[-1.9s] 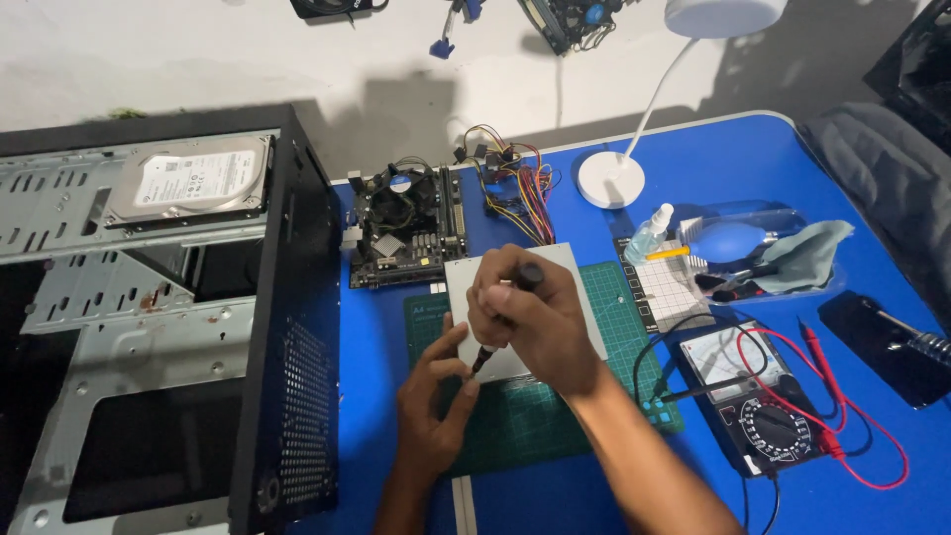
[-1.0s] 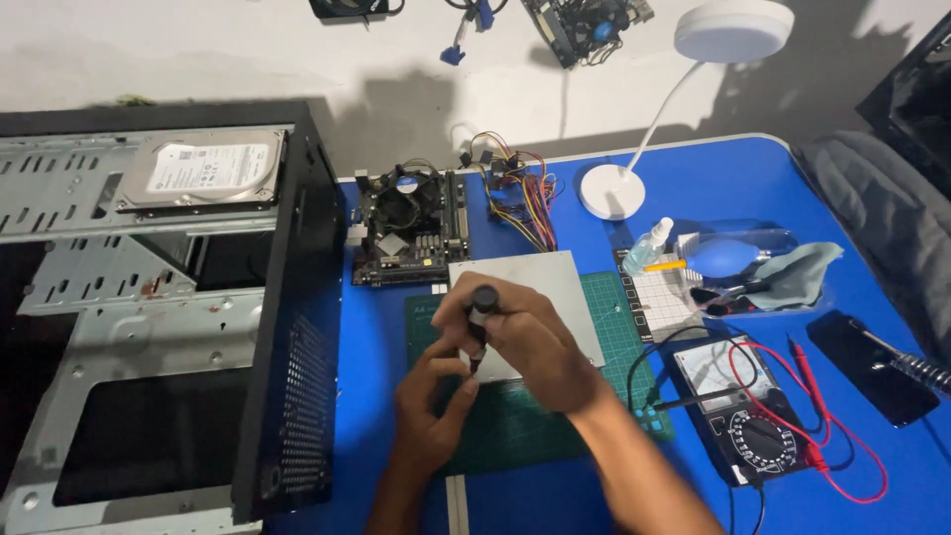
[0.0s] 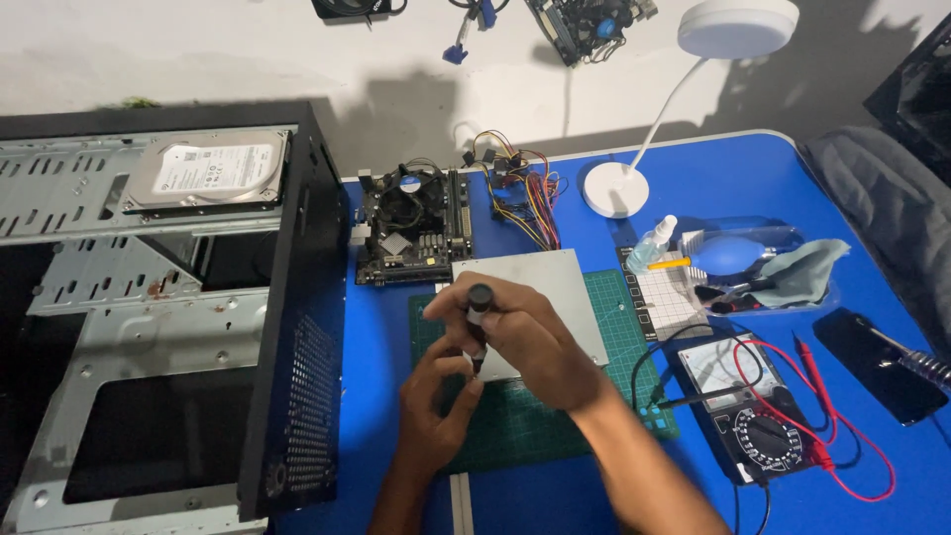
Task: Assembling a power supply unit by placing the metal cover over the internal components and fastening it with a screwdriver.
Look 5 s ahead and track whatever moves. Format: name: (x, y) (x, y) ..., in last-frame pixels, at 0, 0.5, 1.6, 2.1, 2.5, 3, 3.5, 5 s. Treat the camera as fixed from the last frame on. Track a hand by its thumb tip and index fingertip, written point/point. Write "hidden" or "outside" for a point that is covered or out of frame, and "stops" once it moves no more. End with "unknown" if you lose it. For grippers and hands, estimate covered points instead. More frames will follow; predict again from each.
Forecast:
black and silver screwdriver: (475, 328) (465, 336) (471, 331) (465, 333) (465, 331) (461, 342) (466, 328) (476, 326)
left hand: (479, 379)/(474, 375) (477, 380)/(477, 371) (477, 376)/(478, 376) (479, 378)/(478, 369) (478, 378)/(481, 362) (479, 376)/(486, 370) (479, 375)/(486, 354) (485, 380)/(485, 365)
right hand: (479, 314)/(430, 322) (449, 330)/(429, 332) (447, 329)/(454, 318) (468, 339)/(450, 340) (477, 369)/(437, 348) (471, 385)/(466, 361) (474, 384)/(469, 365) (477, 372)/(460, 350)

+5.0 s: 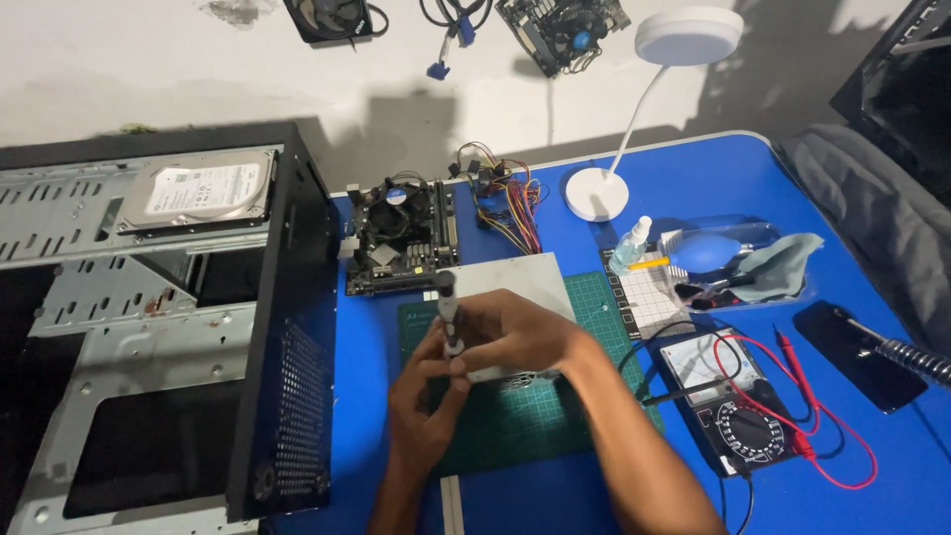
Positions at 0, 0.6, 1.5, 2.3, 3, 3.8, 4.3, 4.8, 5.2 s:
black and silver screwdriver: (450, 327) (450, 324) (449, 331) (441, 334) (445, 324) (442, 332) (438, 325) (448, 330) (461, 348)
left hand: (464, 380)/(464, 365) (457, 388)/(459, 365) (465, 377)/(467, 375) (468, 378)/(463, 364) (466, 375)/(451, 333) (462, 379)/(463, 363) (461, 377)/(465, 367) (467, 378)/(467, 364) (468, 376)/(469, 372)
right hand: (452, 370)/(436, 350) (447, 372)/(436, 349) (446, 379)/(456, 355) (448, 378)/(451, 365) (451, 362)/(426, 358) (432, 389)/(452, 361) (454, 362)/(450, 362) (444, 376)/(460, 358) (457, 380)/(436, 368)

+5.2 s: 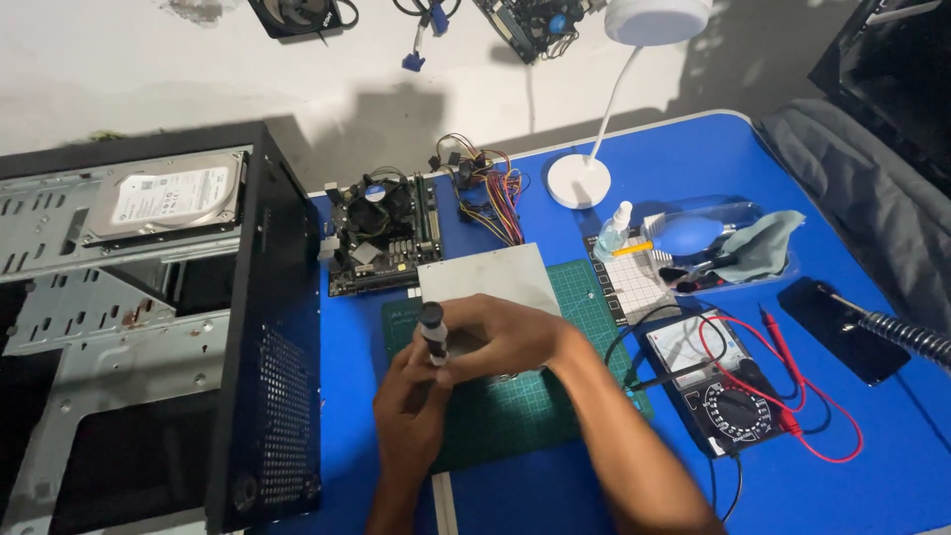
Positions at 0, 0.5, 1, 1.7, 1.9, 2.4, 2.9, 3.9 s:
right hand: (434, 380)/(413, 367) (428, 379)/(444, 365) (422, 382)/(434, 359) (429, 378)/(454, 357) (427, 385)/(435, 360) (438, 377)/(436, 361) (441, 369)/(429, 366) (404, 385)/(436, 366)

